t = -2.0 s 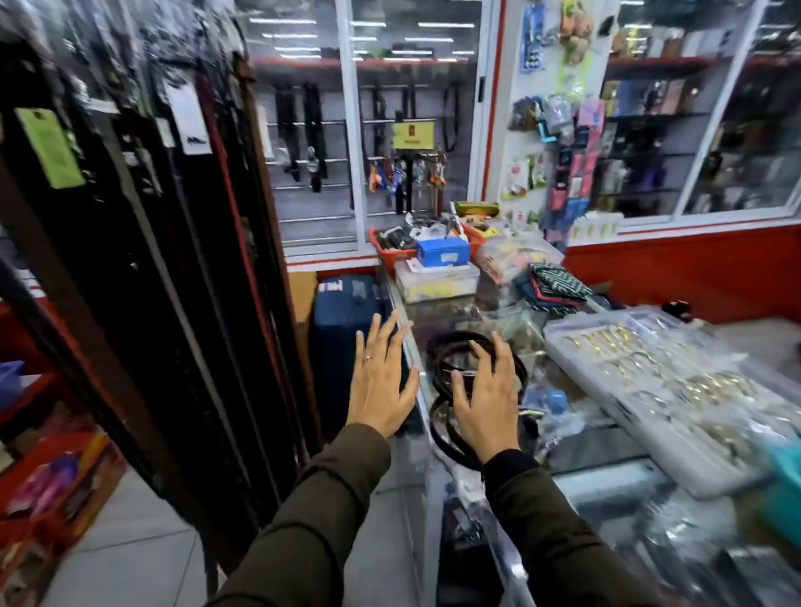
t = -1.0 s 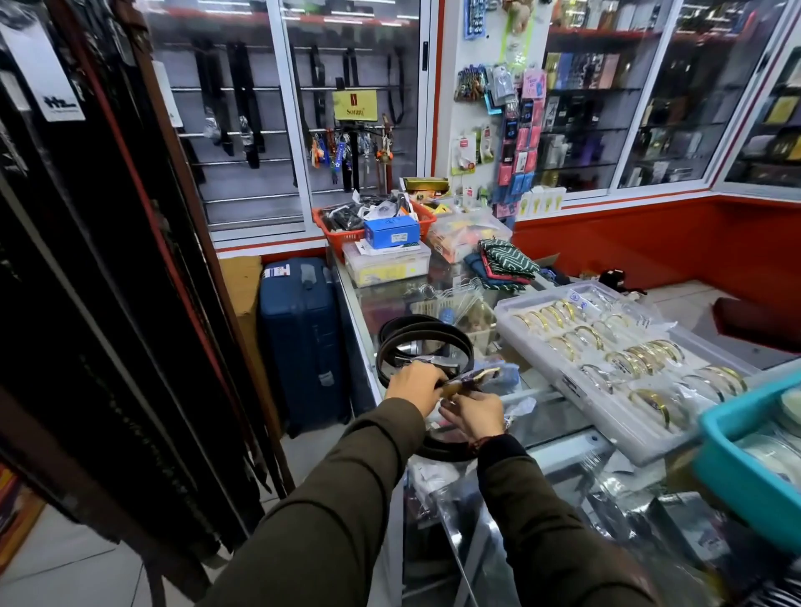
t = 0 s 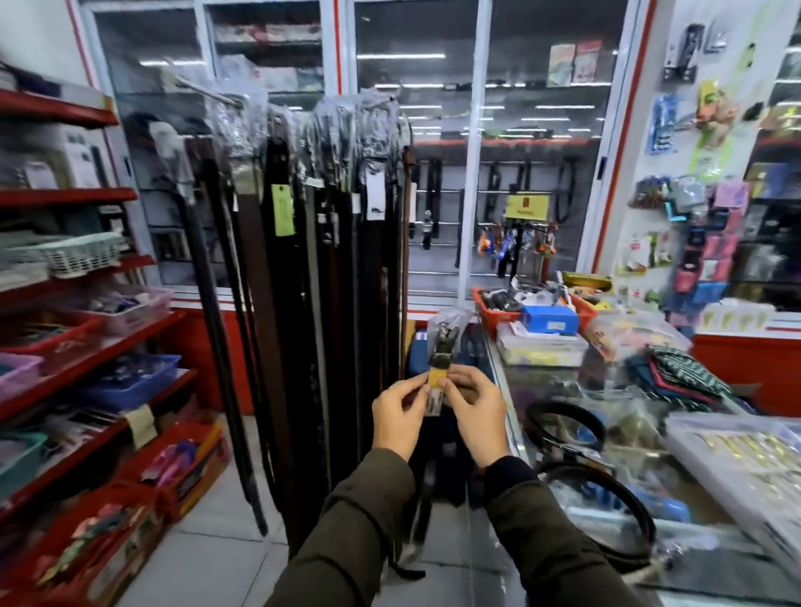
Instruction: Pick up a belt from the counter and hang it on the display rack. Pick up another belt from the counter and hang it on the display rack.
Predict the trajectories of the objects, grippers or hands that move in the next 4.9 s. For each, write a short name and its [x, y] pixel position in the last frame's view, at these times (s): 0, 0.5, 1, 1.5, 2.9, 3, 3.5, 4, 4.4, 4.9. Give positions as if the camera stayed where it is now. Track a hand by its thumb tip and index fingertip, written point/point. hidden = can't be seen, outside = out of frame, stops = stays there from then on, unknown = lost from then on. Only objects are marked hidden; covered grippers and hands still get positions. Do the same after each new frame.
dark belt with wrapped buckle and yellow tag: [433, 407] [351, 345] [250, 252] [224, 227] [241, 296] stops
dark belt with silver buckle and yellow tag: [598, 513] [598, 513] [598, 513] [598, 513] [598, 513] [598, 513] [602, 507] [597, 506] [531, 470] [400, 419]
left hand: [425, 388]/[425, 374] [335, 305]/[333, 292] [217, 174]/[217, 169] [179, 144]/[187, 144] [449, 434]/[450, 391] [487, 455]/[487, 414] [628, 559]/[617, 551] [621, 528]/[625, 520] [516, 463]/[513, 444] [400, 386]/[400, 368]
right hand: [444, 383]/[444, 372] [349, 300]/[348, 281] [233, 178]/[238, 159] [196, 144]/[203, 130] [492, 436]/[510, 403] [539, 464]/[562, 439] [657, 586]/[666, 587] [627, 544]/[630, 533] [528, 461]/[531, 445] [413, 373]/[412, 358]

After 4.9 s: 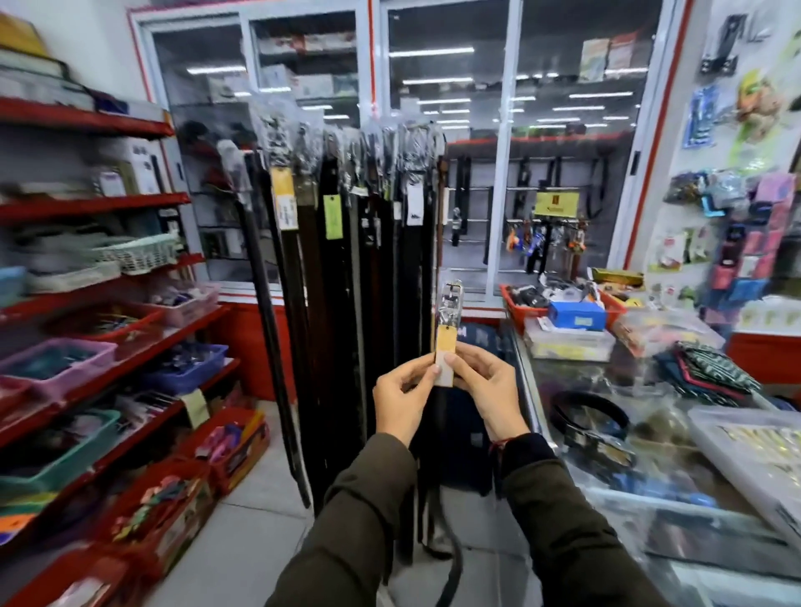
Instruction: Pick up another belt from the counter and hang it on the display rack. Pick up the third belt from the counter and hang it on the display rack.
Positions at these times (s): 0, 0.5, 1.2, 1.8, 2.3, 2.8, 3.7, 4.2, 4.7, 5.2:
dark belt with silver buckle and yellow tag: [442, 394] [322, 274] [276, 236] [282, 242] [304, 272] stops
black belt with wrapped buckle and orange label: [591, 423] [591, 423] [591, 423] [591, 423] [591, 423] [591, 423] [590, 417] [551, 414] [482, 384] [454, 280]
left hand: [438, 370]/[438, 356] [311, 230]/[311, 223] [263, 187]/[259, 180] [273, 203]/[268, 195] [297, 237]/[279, 206] [441, 382]/[441, 352] [578, 433]/[582, 427] [553, 416]/[546, 412] [482, 361]/[478, 353] [455, 242]/[451, 234]
right hand: [450, 360]/[448, 347] [328, 224]/[328, 212] [272, 183]/[279, 176] [281, 200]/[286, 194] [329, 245]/[321, 225] [484, 389]/[489, 369] [598, 468]/[596, 454] [559, 421]/[567, 414] [494, 360]/[496, 342] [470, 250]/[472, 236]

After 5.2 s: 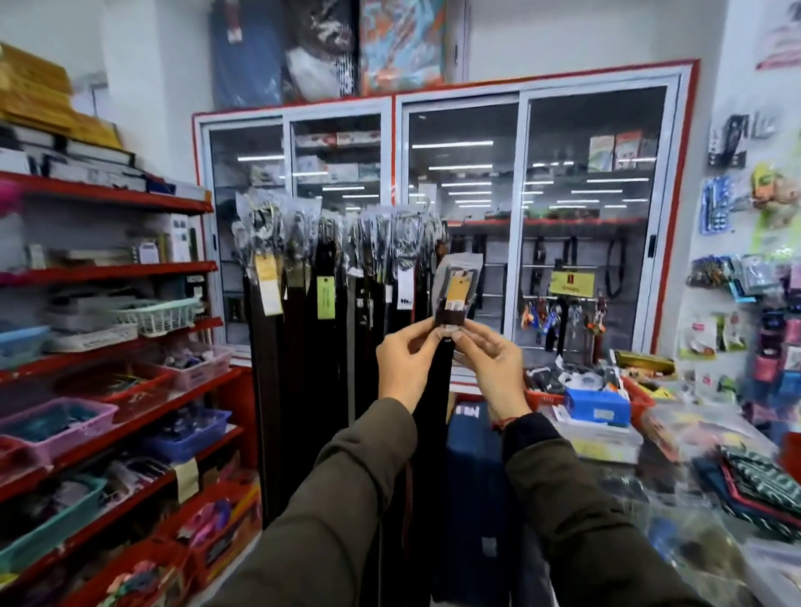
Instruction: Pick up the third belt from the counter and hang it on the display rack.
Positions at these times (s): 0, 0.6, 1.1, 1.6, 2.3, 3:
black belt with wrapped buckle and orange label: [442, 369] [427, 316] [421, 322] [413, 322] stops
left hand: [439, 332]/[437, 322] [422, 257]/[420, 258] [415, 269]/[407, 266] [408, 280]/[405, 229] [276, 260]/[263, 210] [277, 285]/[270, 241]
right hand: [456, 340]/[457, 326] [439, 264]/[440, 259] [439, 270]/[452, 248] [417, 275]/[427, 235] [318, 278]/[328, 236] [288, 283]/[292, 245]

